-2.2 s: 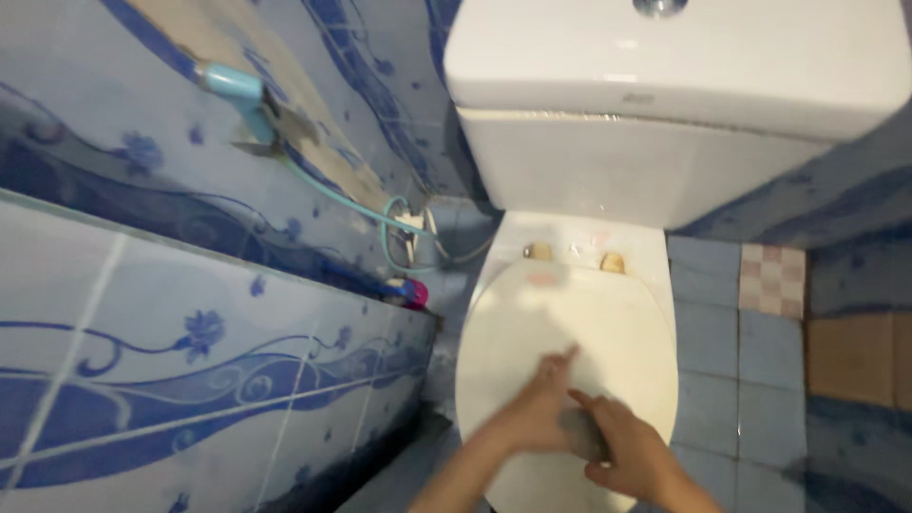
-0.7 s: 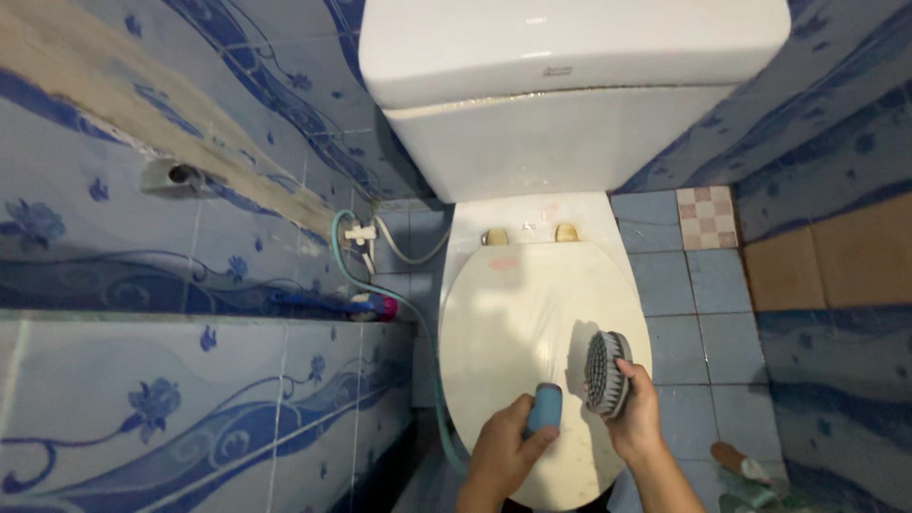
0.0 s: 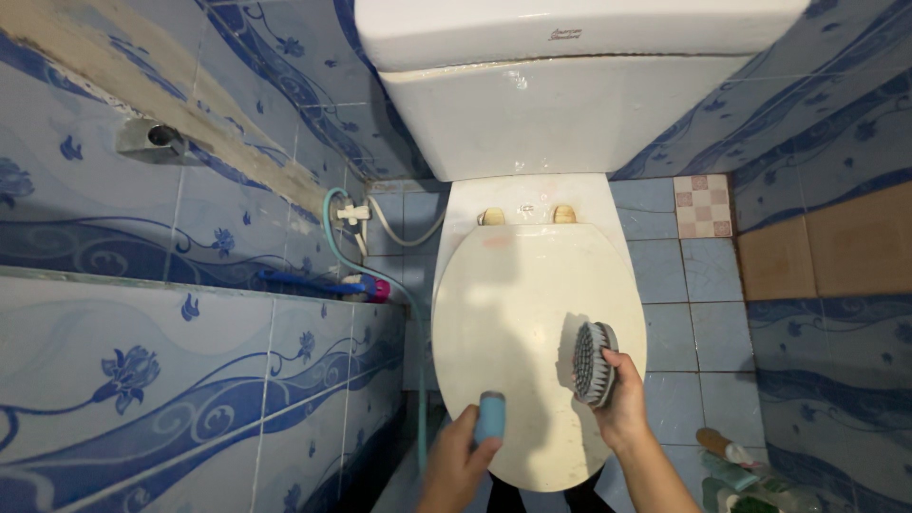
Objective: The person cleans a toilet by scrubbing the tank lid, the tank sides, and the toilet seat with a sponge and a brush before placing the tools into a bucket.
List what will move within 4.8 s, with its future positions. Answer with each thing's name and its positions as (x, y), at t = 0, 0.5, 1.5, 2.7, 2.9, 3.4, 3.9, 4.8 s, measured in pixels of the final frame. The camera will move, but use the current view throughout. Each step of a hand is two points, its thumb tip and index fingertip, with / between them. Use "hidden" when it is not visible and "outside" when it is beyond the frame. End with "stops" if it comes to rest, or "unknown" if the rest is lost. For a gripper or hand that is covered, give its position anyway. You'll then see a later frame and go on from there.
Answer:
light blue bidet sprayer: (489, 420) (479, 444) (322, 284) (120, 107) (121, 94) stops
grey scrub brush: (594, 363) (588, 354) (486, 235) (521, 244) (503, 246) (584, 284) (461, 369) (446, 384)
left hand: (504, 436)/(484, 419) (508, 466)/(479, 408) (377, 270)/(338, 270) (183, 112)/(108, 90) (210, 119)/(113, 119) (458, 360)/(436, 344) (455, 365)/(438, 344) (414, 383)/(428, 363)
right hand: (608, 351)/(584, 347) (601, 342)/(582, 342) (470, 253)/(479, 216) (506, 260)/(515, 223) (488, 266)/(491, 229) (570, 300)/(588, 263) (451, 392)/(441, 357) (442, 404)/(428, 374)

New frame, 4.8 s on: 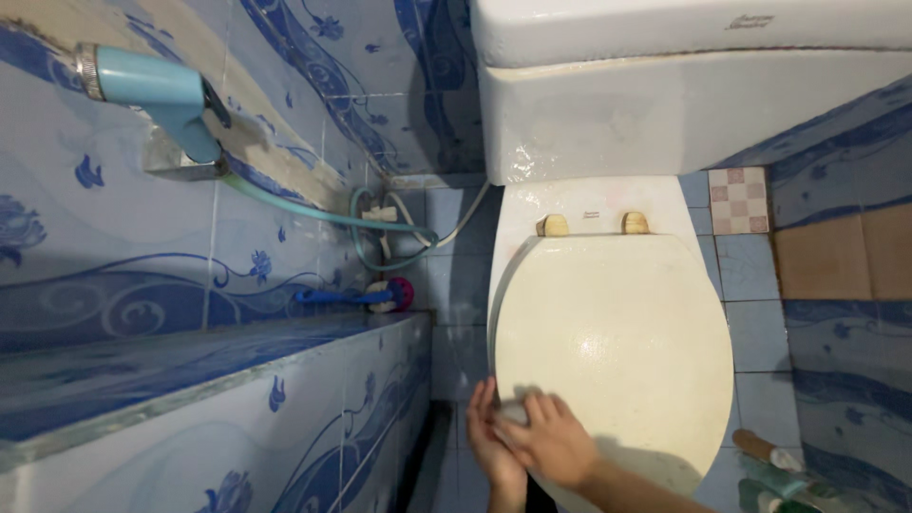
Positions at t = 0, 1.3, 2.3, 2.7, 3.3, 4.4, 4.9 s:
grey scrub brush: (514, 416) (528, 260) (520, 298) (516, 356) (528, 427) (603, 460) (639, 313)
left hand: (470, 411)/(482, 386) (460, 414)/(467, 395) (460, 457)/(465, 440) (476, 447)/(481, 430) (480, 438)/(479, 421) (526, 416)/(505, 388) (525, 412)/(504, 384)
right hand: (512, 439)/(494, 406) (503, 286)/(504, 248) (505, 319)/(501, 285) (507, 381)/(494, 346) (523, 456)/(505, 421) (588, 482)/(585, 449) (613, 319)/(629, 286)

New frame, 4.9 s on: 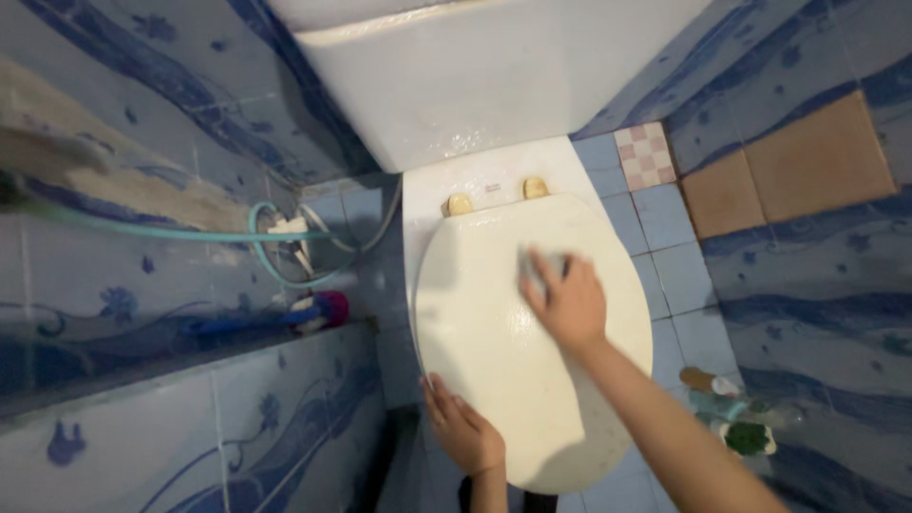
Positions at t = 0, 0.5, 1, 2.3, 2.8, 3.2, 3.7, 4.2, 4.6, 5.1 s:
grey scrub brush: (546, 272) (530, 474) (505, 224) (505, 410) (520, 357) (510, 348) (493, 349) (606, 385) (575, 419) (558, 318)
left hand: (455, 396)/(431, 373) (451, 400)/(430, 376) (450, 400)/(424, 379) (448, 406)/(424, 384) (447, 405)/(424, 383) (446, 405)/(424, 382) (447, 408)/(425, 385) (469, 399)/(442, 375) (476, 395)/(441, 375) (478, 397)/(442, 375)
right hand: (523, 283)/(532, 248) (523, 495)/(506, 473) (482, 230)/(493, 202) (495, 432)/(486, 398) (503, 379)/(508, 345) (496, 377)/(493, 341) (478, 369)/(479, 331) (589, 397)/(603, 362) (553, 432)/(566, 396) (533, 325)/(550, 293)

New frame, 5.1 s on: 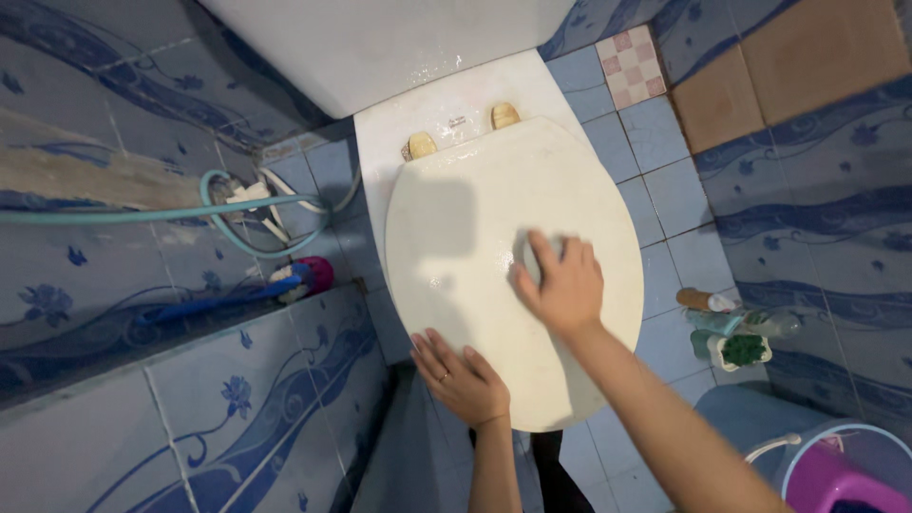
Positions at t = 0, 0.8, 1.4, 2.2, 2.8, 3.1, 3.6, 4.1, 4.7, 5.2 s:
grey scrub brush: (542, 258) (560, 320) (542, 350) (506, 193) (498, 323) (470, 171) (452, 392) (411, 345) (557, 417) (650, 278)
left hand: (466, 348)/(427, 331) (464, 348)/(428, 331) (467, 349)/(428, 332) (460, 354)/(430, 334) (436, 406)/(419, 376) (433, 428)/(413, 403) (423, 435)/(398, 410) (421, 456)/(399, 432) (463, 393)/(432, 368) (480, 370)/(438, 360)
right hand: (515, 268)/(531, 231) (536, 337)/(545, 302) (522, 369)/(530, 332) (482, 214)/(493, 172) (488, 347)/(478, 311) (449, 198)/(449, 153) (456, 417)/(432, 388) (405, 363)/(387, 330) (538, 433)/(541, 400) (622, 275)/(655, 254)

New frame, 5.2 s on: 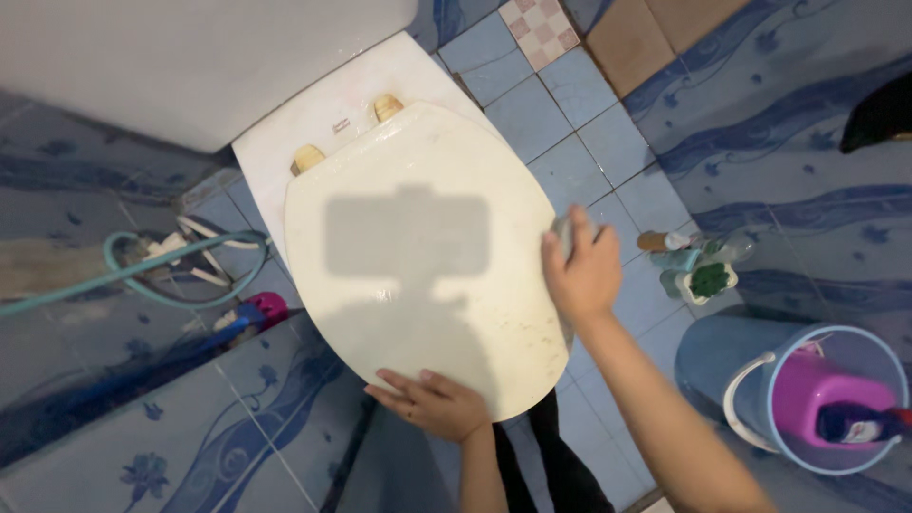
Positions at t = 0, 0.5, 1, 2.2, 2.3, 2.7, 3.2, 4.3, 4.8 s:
grey scrub brush: (571, 238) (514, 350) (511, 230) (558, 258) (542, 218) (328, 174) (385, 120) (390, 65) (285, 129)
left hand: (422, 373)/(378, 373) (423, 369)/(381, 363) (395, 318)/(362, 299) (398, 317)/(368, 298) (399, 317)/(369, 298) (403, 317)/(371, 298) (406, 320)/(372, 301) (337, 231)/(293, 214) (333, 227)/(291, 212)
right hand: (544, 242)/(571, 213) (493, 360)/(499, 326) (487, 245)/(503, 195) (543, 265)/(550, 228) (526, 228)/(535, 191) (315, 202)/(297, 164) (379, 152)/(357, 96) (400, 96)/(387, 55) (306, 153)/(282, 125)

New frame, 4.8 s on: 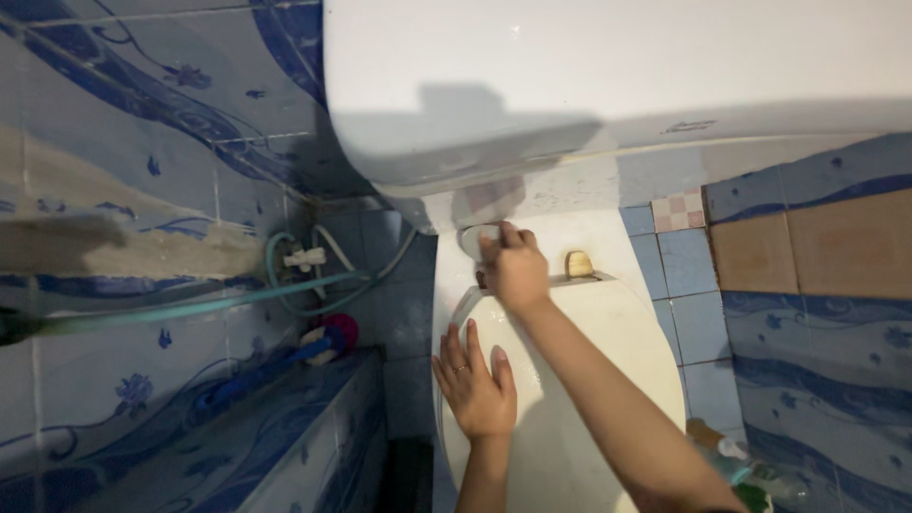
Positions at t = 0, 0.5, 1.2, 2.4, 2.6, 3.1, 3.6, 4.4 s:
grey scrub brush: (483, 241) (566, 232) (479, 242) (605, 236) (563, 238) (577, 239) (638, 279) (477, 249)
right hand: (489, 266)/(483, 236) (568, 257)/(575, 228) (490, 268)/(482, 238) (617, 263)/(598, 236) (579, 265)/(559, 237) (595, 266)/(580, 240) (650, 306)/(641, 275) (500, 273)/(479, 245)

